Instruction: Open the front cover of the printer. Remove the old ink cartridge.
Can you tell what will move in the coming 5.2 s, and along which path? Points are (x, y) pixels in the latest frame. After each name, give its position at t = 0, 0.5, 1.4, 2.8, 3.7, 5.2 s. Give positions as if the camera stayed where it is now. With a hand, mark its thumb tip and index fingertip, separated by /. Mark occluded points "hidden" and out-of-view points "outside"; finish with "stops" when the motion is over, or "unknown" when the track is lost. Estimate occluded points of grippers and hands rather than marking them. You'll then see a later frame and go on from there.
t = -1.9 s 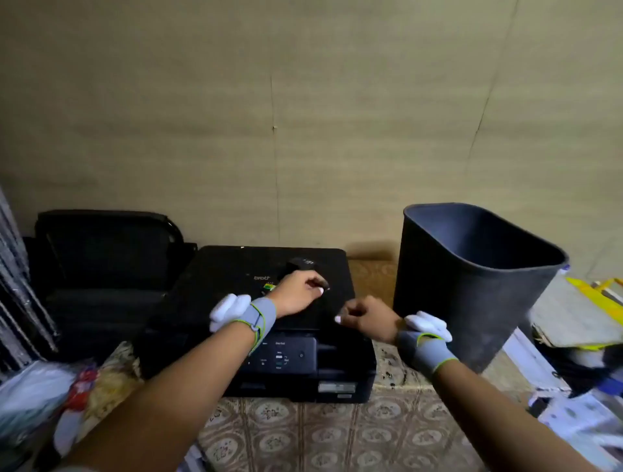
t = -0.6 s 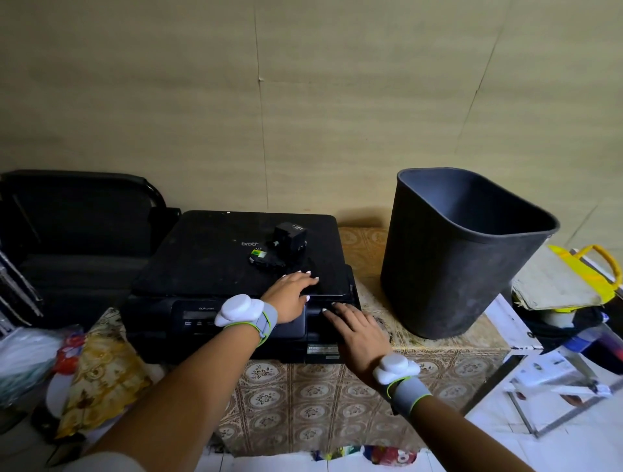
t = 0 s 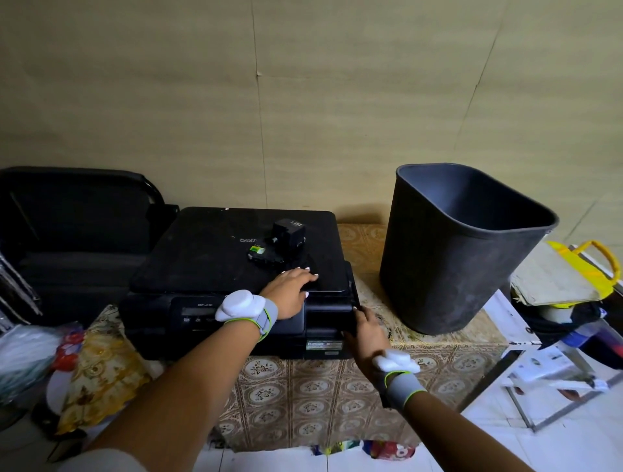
black printer front cover: (328, 334) (328, 334) (327, 334) (330, 375) (332, 391) (332, 391)
left hand: (306, 289)/(316, 271) (307, 290)/(317, 270) (320, 297)/(315, 273) (318, 292)/(314, 275) stops
right hand: (345, 329)/(350, 305) (347, 334)/(351, 308) (342, 321)/(355, 314) (351, 397)/(340, 369) (318, 326)/(332, 345) (316, 331)/(334, 342)

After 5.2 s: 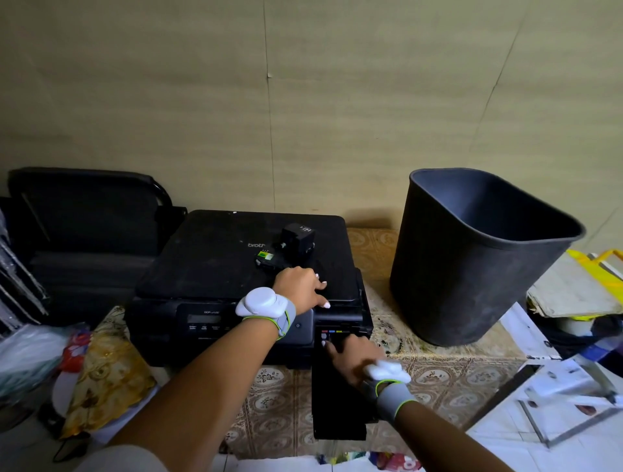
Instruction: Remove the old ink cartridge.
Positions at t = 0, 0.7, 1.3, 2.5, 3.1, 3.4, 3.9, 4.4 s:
ink cartridge with cyan label: hidden hidden (353, 408) (411, 353) (396, 327) (396, 325) (392, 336) (392, 336)
left hand: (329, 301)/(326, 278) (329, 300)/(326, 278) (325, 299)/(324, 278) (330, 289)/(322, 285) (328, 289)/(317, 290) (327, 289)/(316, 288) (326, 290)/(315, 291) (321, 291)/(314, 289)
right hand: (325, 341)/(343, 353) (326, 356)/(344, 355) (337, 379)/(352, 372) (388, 334)/(403, 336) (385, 328)/(393, 345) (382, 339)/(391, 362) (350, 352)/(367, 360) (324, 334)/(338, 346)

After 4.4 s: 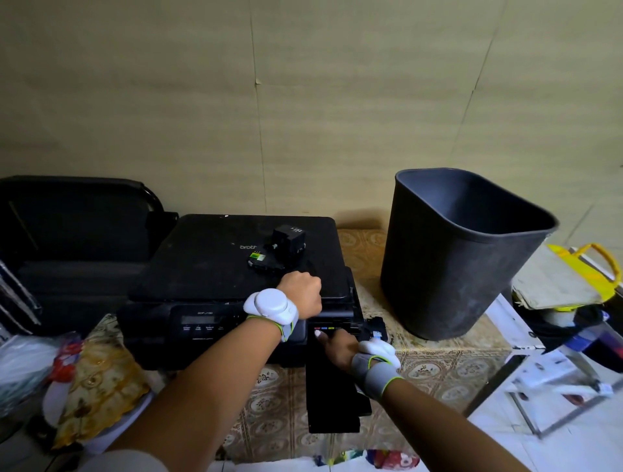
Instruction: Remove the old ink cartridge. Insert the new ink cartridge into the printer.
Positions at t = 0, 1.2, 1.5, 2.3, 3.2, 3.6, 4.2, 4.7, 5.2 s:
ink cartridge with magenta label: hidden hidden hidden (350, 362) (376, 330) (370, 332) stops
left hand: (313, 289)/(306, 288) (312, 289)/(307, 287) (311, 289)/(307, 286) (313, 290)/(308, 285) (319, 288)/(314, 289) (313, 289)/(306, 289) (310, 289)/(305, 290) (276, 269)/(288, 262) (248, 272)/(249, 245)
right hand: (317, 331)/(331, 343) (313, 339)/(327, 342) (317, 341)/(323, 342) (346, 361)/(354, 356) (380, 324)/(392, 330) (372, 322)/(379, 338) (371, 314)/(380, 338) (322, 254)/(335, 249) (275, 275)/(280, 259)

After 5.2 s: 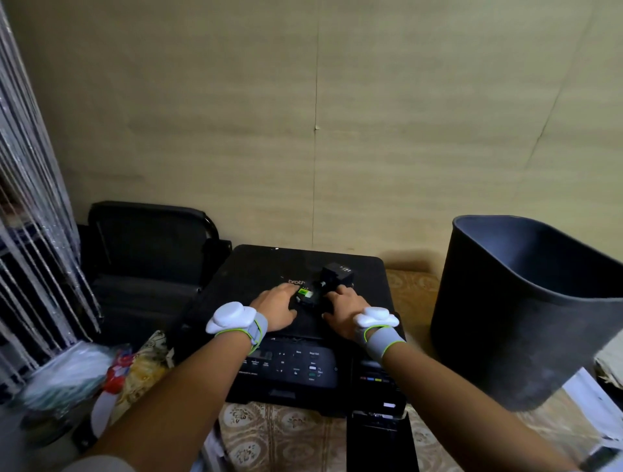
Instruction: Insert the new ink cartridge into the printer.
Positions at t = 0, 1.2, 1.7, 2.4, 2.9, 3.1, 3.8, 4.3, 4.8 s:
ink cartridge with yellow-green label: (308, 296) (313, 318) (335, 325) (356, 345) (364, 344) (367, 348) (365, 344) (356, 319) (360, 313)
left hand: (296, 309)/(299, 281) (306, 335)/(314, 287) (320, 331)/(345, 280) (346, 326)/(345, 318) (349, 327)/(351, 316) (352, 332)/(354, 321) (348, 319)/(348, 324) (327, 302)/(330, 307) (336, 303)/(339, 307)
right hand: (322, 314)/(327, 298) (325, 334)/(336, 296) (344, 335)/(354, 317) (367, 351)/(376, 336) (364, 355)/(374, 344) (368, 360)/(379, 353) (374, 353)/(380, 310) (356, 332)/(380, 302) (360, 312)/(368, 322)

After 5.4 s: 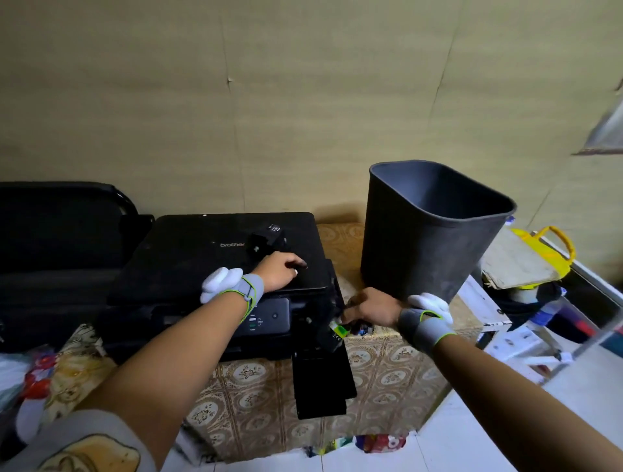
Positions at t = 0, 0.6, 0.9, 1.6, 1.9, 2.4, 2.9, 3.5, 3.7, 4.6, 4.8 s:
ink cartridge with yellow-green label: (334, 331) (326, 333) (317, 336) (315, 333) (317, 328) (316, 329) (315, 323) (315, 322) (315, 330) stops
left hand: (294, 271)/(305, 261) (305, 280)/(314, 264) (304, 279)/(313, 263) (304, 281)/(312, 265) (305, 284)/(313, 265) (305, 284)/(313, 266) (307, 284)/(316, 265) (306, 283)/(315, 264) (306, 284)/(315, 265) (238, 250)/(242, 232) (235, 249)/(238, 229)
right hand: (339, 324)/(345, 326) (316, 346)/(333, 344) (308, 346)/(324, 347) (310, 344)/(326, 344) (312, 331)/(328, 333) (309, 341)/(323, 342) (313, 336)/(325, 340) (309, 345)/(323, 343) (305, 343)/(322, 342) (278, 247)/(292, 227) (263, 246)/(283, 219)

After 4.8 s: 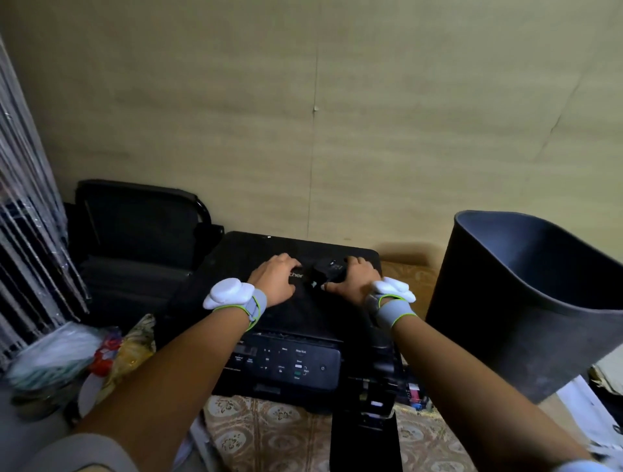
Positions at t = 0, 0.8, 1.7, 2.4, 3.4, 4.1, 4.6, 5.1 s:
large black ink cartridge: (329, 272) (323, 281) (341, 296) (347, 301) (349, 307) (371, 314) (413, 416) (386, 401)
left hand: (292, 282)/(298, 260) (299, 293)/(305, 262) (337, 299)/(318, 263) (320, 318)/(329, 264) (339, 295)/(349, 303) (347, 285)/(353, 290) (368, 330)/(371, 305) (366, 333)/(370, 309)
right hand: (321, 283)/(346, 257) (320, 296)/(350, 255) (345, 333)/(354, 263) (346, 324)/(356, 289) (374, 312)/(372, 267) (378, 310)/(386, 311) (404, 422)/(405, 408) (375, 410)/(405, 394)

